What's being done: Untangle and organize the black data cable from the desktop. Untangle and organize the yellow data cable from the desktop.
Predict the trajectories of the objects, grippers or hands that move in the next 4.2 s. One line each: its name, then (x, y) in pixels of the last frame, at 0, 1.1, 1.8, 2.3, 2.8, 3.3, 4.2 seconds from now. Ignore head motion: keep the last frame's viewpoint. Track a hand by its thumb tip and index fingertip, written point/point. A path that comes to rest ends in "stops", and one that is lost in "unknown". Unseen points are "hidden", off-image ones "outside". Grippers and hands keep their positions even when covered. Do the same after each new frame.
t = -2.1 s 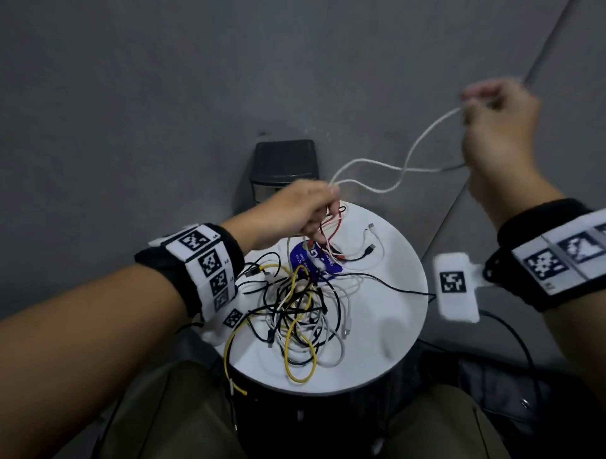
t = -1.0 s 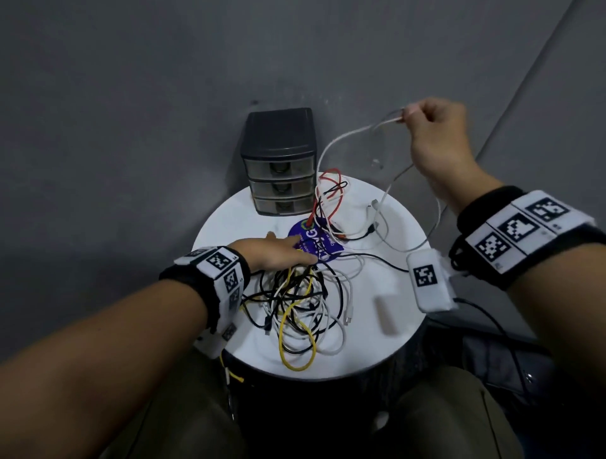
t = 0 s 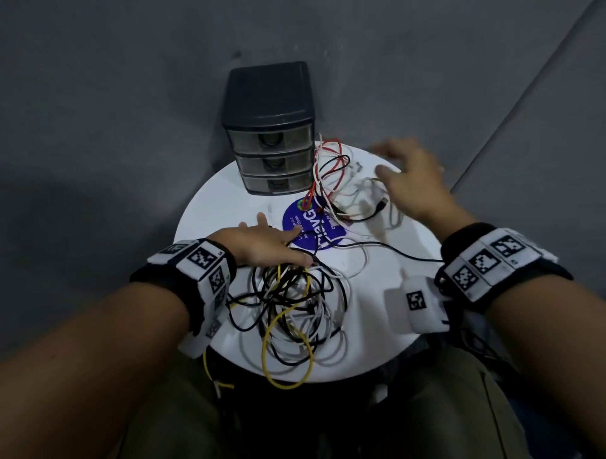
black data cable: (383, 245) (377, 194) (366, 219) (366, 222) (370, 224) (442, 262) (442, 262)
left hand: (315, 259)/(300, 224) (315, 262)/(299, 224) (313, 263)/(299, 226) (313, 263)/(299, 225) (312, 262)/(300, 224) (284, 238)/(280, 228) (274, 244)/(295, 259)
right hand: (380, 169)/(369, 152) (397, 126)/(374, 124) (368, 177)/(353, 149) (373, 183)/(352, 143) (367, 171)/(358, 145) (355, 275)/(346, 280) (335, 280)/(322, 269)

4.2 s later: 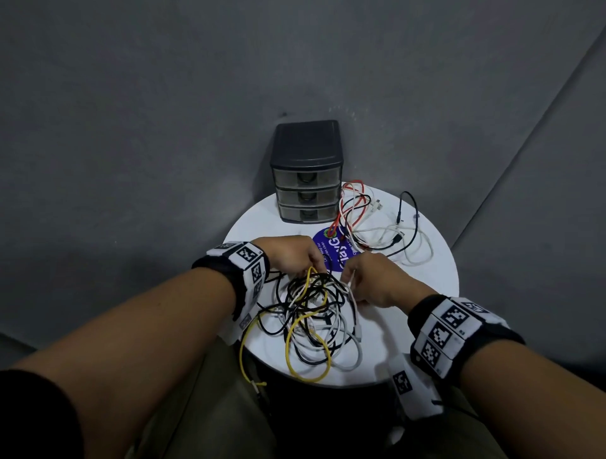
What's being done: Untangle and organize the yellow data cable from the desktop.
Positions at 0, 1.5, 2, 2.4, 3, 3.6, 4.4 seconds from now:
white data cable: hidden hidden (309, 184) (324, 182) (330, 186) (337, 215) (342, 233)
tangle of black, yellow and white cables: (311, 312) (301, 306) (301, 278) (299, 279) (301, 282) (302, 292) (300, 291)
left hand: (304, 262)/(320, 277) (312, 256)/(309, 256) (289, 176)/(290, 180) (312, 182)/(313, 186) (312, 193)/(315, 203) (325, 252)/(326, 248) (282, 261)/(281, 266)
right hand: (355, 297)/(344, 286) (341, 285)/(322, 254) (348, 276)/(335, 264) (332, 227)/(335, 211) (341, 192)/(349, 205) (352, 212)/(339, 223) (367, 232)/(351, 223)

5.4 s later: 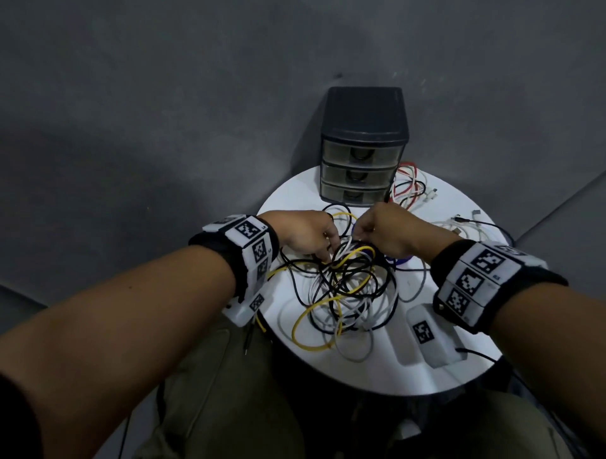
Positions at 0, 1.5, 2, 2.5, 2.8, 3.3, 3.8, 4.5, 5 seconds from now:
white data cable: (348, 241) (379, 282) (389, 202) (399, 222) (458, 228) (454, 195) (530, 150) (376, 260) (358, 318)
tangle of black, yellow and white cables: (346, 289) (362, 314) (354, 296) (359, 300) (361, 299) (361, 303) (355, 298) (354, 305) (338, 294)
left hand: (329, 256)/(336, 250) (363, 294)/(376, 295) (364, 220)/(352, 258) (364, 242)/(354, 265) (367, 255)/(346, 274) (356, 252)/(362, 279) (342, 255)/(354, 276) (343, 296)/(369, 268) (310, 273)/(325, 253)
right hand: (365, 236)/(358, 245) (372, 285)/(369, 297) (381, 272)/(369, 276) (424, 226)/(414, 260) (488, 206)/(476, 196) (474, 210)/(459, 204) (556, 179)/(575, 134) (393, 280)/(391, 235) (370, 328)/(375, 341)

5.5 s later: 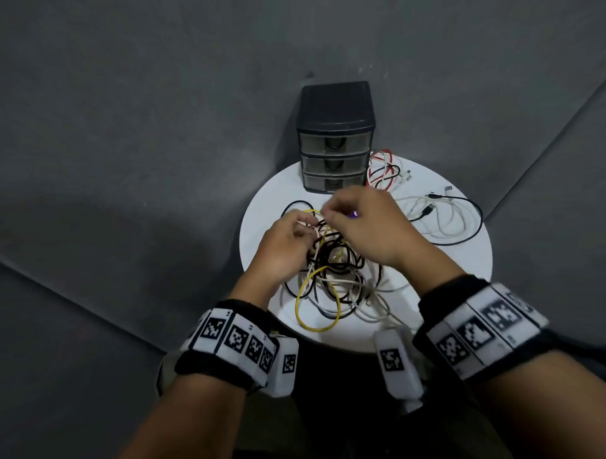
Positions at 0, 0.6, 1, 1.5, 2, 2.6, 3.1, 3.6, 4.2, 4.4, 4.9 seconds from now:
white data cable: (322, 225) (316, 201) (341, 109) (348, 131) (337, 198) (384, 74) (432, 155) (358, 184) (380, 173) (439, 164) (418, 198)
tangle of black, yellow and white cables: (329, 270) (332, 265) (339, 264) (339, 270) (342, 272) (339, 274) (341, 273) (344, 272) (348, 268) (344, 274) (339, 275)
left hand: (309, 239)/(321, 225) (335, 247)/(317, 229) (340, 244)/(328, 235) (324, 243)/(331, 223) (326, 210)/(335, 222) (326, 228)/(319, 244) (319, 223)/(321, 243) (329, 223)/(324, 239) (338, 224)/(321, 250) (337, 235)/(314, 257) (342, 251)/(342, 219)
right hand: (327, 213)/(323, 222) (311, 196)/(307, 194) (344, 97)/(345, 106) (369, 126)/(351, 146) (361, 207)/(349, 189) (419, 21)/(400, 64) (452, 120)/(413, 158) (339, 212)/(340, 221) (371, 173)/(369, 187) (418, 161)/(410, 171) (404, 212)/(400, 203)

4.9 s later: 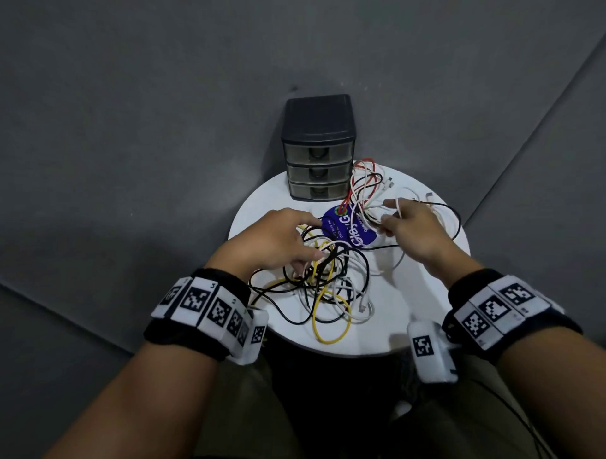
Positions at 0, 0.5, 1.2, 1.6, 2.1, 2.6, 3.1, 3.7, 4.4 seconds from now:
white data cable: (398, 203) (381, 201) (326, 227) (333, 213) (347, 207) (361, 214) (370, 215) (357, 192) (371, 214)
left hand: (326, 256)/(325, 225) (321, 238)/(327, 209) (323, 260)/(317, 254) (323, 262)/(316, 257) (316, 265)/(316, 260) (314, 268)/(319, 251) (312, 266)/(323, 257) (312, 256)/(328, 254) (352, 249)/(337, 228)
right hand: (385, 217)/(382, 209) (390, 201)/(380, 177) (331, 211)/(332, 219) (342, 192)/(342, 202) (361, 190)/(361, 205) (376, 200)/(375, 212) (385, 204)/(382, 212) (370, 167)/(367, 179) (365, 227)/(364, 205)

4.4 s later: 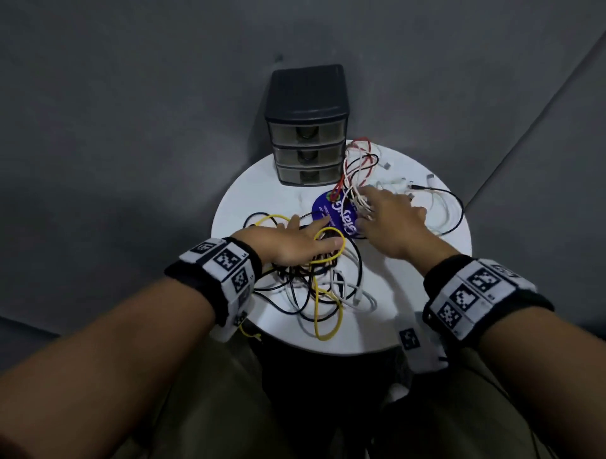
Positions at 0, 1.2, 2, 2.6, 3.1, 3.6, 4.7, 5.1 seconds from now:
white data cable: (365, 203) (369, 207) (387, 213) stops
tangle of black, yellow and white cables: (314, 279) (311, 274) (304, 280) (309, 284) (314, 273) (313, 281) (304, 285) (316, 297)
left hand: (344, 241)/(329, 217) (342, 217)/(338, 223) (290, 244)/(307, 229) (296, 244)/(303, 248) (307, 219)/(307, 216) (311, 269)/(331, 233) (317, 258)/(339, 227) (327, 301)/(334, 263)
right hand: (359, 215)/(358, 191) (371, 217)/(354, 209) (348, 276)/(370, 279) (352, 274)/(360, 258) (385, 253)/(377, 255) (359, 230)/(354, 236) (337, 296)/(325, 290) (346, 288)/(341, 291)

